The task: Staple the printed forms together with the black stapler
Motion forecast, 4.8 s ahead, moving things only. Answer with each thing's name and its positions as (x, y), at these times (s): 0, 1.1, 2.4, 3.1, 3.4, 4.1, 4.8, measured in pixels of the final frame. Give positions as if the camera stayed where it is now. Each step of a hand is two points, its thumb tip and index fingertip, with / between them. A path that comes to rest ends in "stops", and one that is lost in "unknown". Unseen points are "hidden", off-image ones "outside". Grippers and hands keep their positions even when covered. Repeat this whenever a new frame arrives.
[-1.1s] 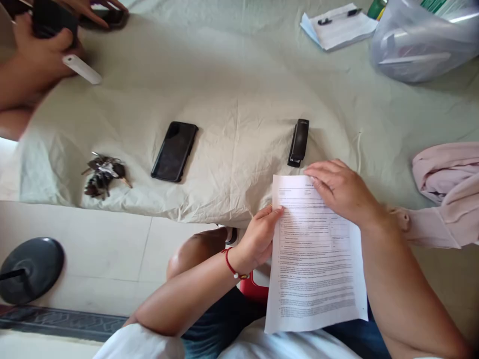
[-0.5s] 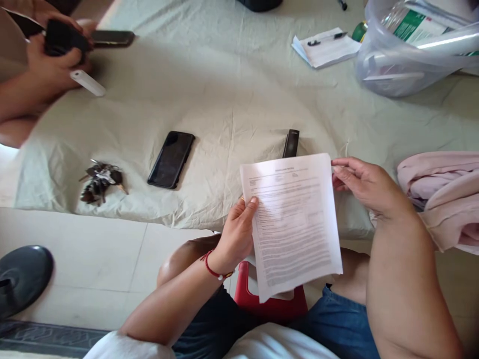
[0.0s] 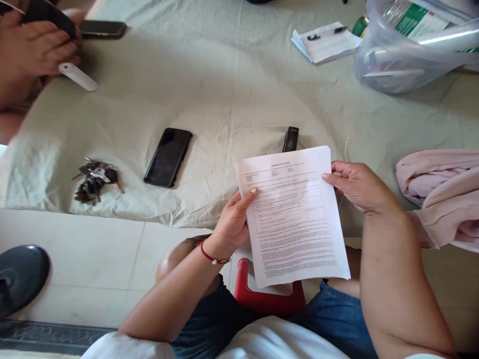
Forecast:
stack of printed forms: (293, 216) (304, 205) (305, 214) (312, 214) (310, 214) (300, 219) (294, 227)
left hand: (262, 189)/(266, 187) (259, 188)/(263, 185) (267, 193)/(275, 193) (271, 198)/(280, 200) (270, 197)/(279, 199) (264, 192)/(273, 195) (264, 193)/(272, 200)
right hand: (316, 174)/(313, 177) (326, 169)/(323, 164) (280, 175)/(272, 167) (264, 185)/(261, 180) (265, 183)/(259, 180) (289, 169)/(279, 170) (275, 180)/(267, 169)

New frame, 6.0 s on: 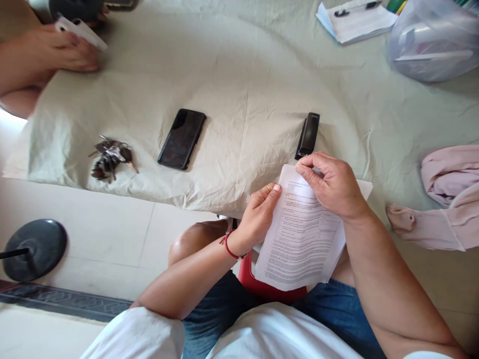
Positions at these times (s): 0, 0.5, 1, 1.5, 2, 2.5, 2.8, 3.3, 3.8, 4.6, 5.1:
stack of printed forms: (305, 227) (302, 245) (303, 228) (304, 228) (305, 220) (305, 221) (306, 223) stops
left hand: (285, 182)/(286, 198) (287, 185)/(288, 205) (289, 187)/(283, 197) (288, 187)/(281, 197) (276, 177)/(279, 192) (284, 183)/(285, 200) (289, 185)/(289, 201) (289, 186)/(288, 202) (291, 188)/(288, 203) (292, 189)/(286, 206) (294, 191)/(287, 207)
right hand: (298, 167)/(298, 177) (302, 167)/(303, 176) (300, 166)/(298, 173) (298, 166)/(296, 170) (296, 167)/(294, 172) (296, 168)/(294, 174) (299, 171)/(293, 169) (300, 172)/(296, 172) (297, 177)/(295, 174) (300, 178)/(302, 179) (301, 182)/(298, 176)

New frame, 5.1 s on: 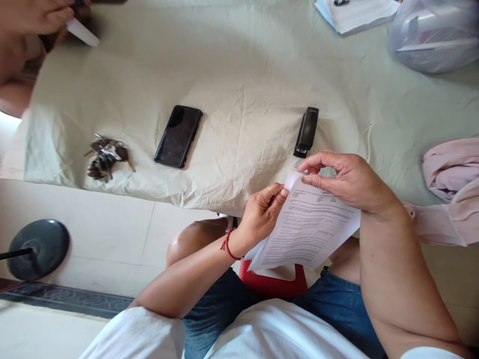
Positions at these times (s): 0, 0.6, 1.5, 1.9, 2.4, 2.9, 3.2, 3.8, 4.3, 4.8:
stack of printed forms: (303, 222) (303, 223) (303, 222) (302, 220) (301, 218) (294, 218) (296, 220) (299, 216) stops
left hand: (292, 188)/(285, 205) (293, 189)/(286, 204) (285, 185)/(278, 202) (278, 180)/(279, 188) (276, 176)/(277, 185) (275, 173)/(273, 185) (278, 175)/(279, 187) (276, 175)/(272, 194) (278, 175)/(271, 192) (278, 176)/(276, 188)
right hand: (300, 178)/(297, 172) (301, 179)/(305, 182) (298, 167)/(292, 170) (290, 165)/(277, 157) (288, 165)/(288, 174) (281, 170)/(285, 182) (292, 163)/(295, 177) (293, 164)/(275, 156) (285, 167)/(272, 160) (300, 160)/(301, 173)

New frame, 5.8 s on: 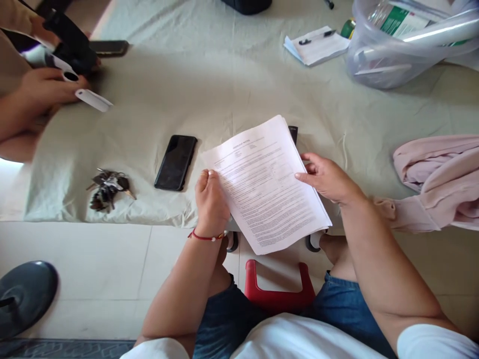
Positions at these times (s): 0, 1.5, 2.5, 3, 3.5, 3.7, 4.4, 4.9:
stack of printed forms: (266, 185) (260, 135) (270, 125) (269, 143) (275, 157) (283, 156) (273, 168) (282, 189)
right hand: (295, 174)/(294, 159) (300, 180)/(295, 151) (300, 166)/(292, 150) (317, 143)/(308, 154) (318, 143)/(314, 153) (319, 144)/(316, 154) (305, 158)/(303, 163) (310, 161)/(308, 155)

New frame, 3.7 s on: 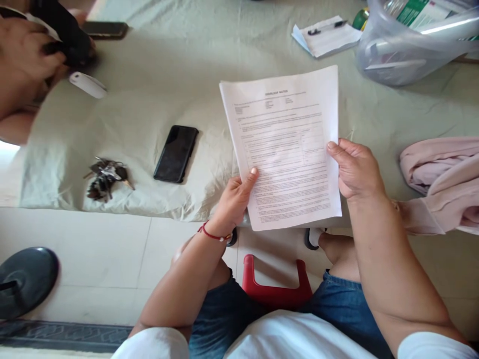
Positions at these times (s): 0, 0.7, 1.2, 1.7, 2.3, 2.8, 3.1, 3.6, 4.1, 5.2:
stack of printed forms: (286, 152) (275, 164) (283, 186) (297, 211) (298, 211) (298, 220) stops
left hand: (258, 165)/(266, 174) (232, 156)/(229, 165) (244, 162)/(245, 172) (275, 180)/(273, 198) (276, 182)/(274, 201) (282, 185)/(273, 203) (277, 181)/(269, 201) (279, 182)/(267, 203) (280, 186)/(277, 198) (276, 188)/(277, 199)
right hand: (325, 140)/(320, 152) (309, 155)/(306, 160) (313, 158)/(312, 152) (300, 154)/(290, 143) (292, 157)/(281, 157) (287, 159)/(288, 172) (288, 160)/(274, 154) (284, 161)/(277, 165) (285, 160)/(287, 171) (291, 157)/(291, 169)

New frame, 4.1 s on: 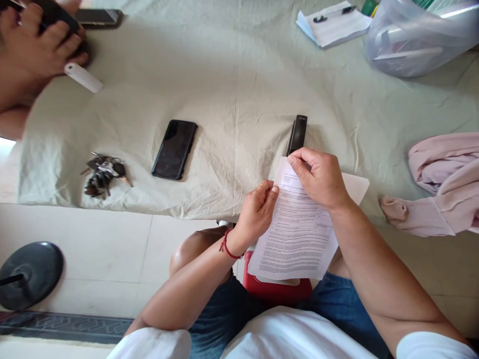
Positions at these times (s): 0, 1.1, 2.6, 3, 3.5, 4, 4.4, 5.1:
stack of printed forms: (301, 219) (300, 218) (294, 235) (300, 235) (306, 239) stops
black stapler: (297, 136) (297, 136) (292, 153) stops
left hand: (283, 184)/(279, 196) (278, 186)/(279, 197) (279, 192)/(273, 209) (281, 197)/(277, 213) (280, 200)/(280, 216) stops
right hand: (288, 157)/(290, 168) (295, 153)/(294, 166) (298, 161)/(289, 158) (289, 157)/(281, 143) (287, 161)/(276, 146) (288, 165)/(277, 149) stops

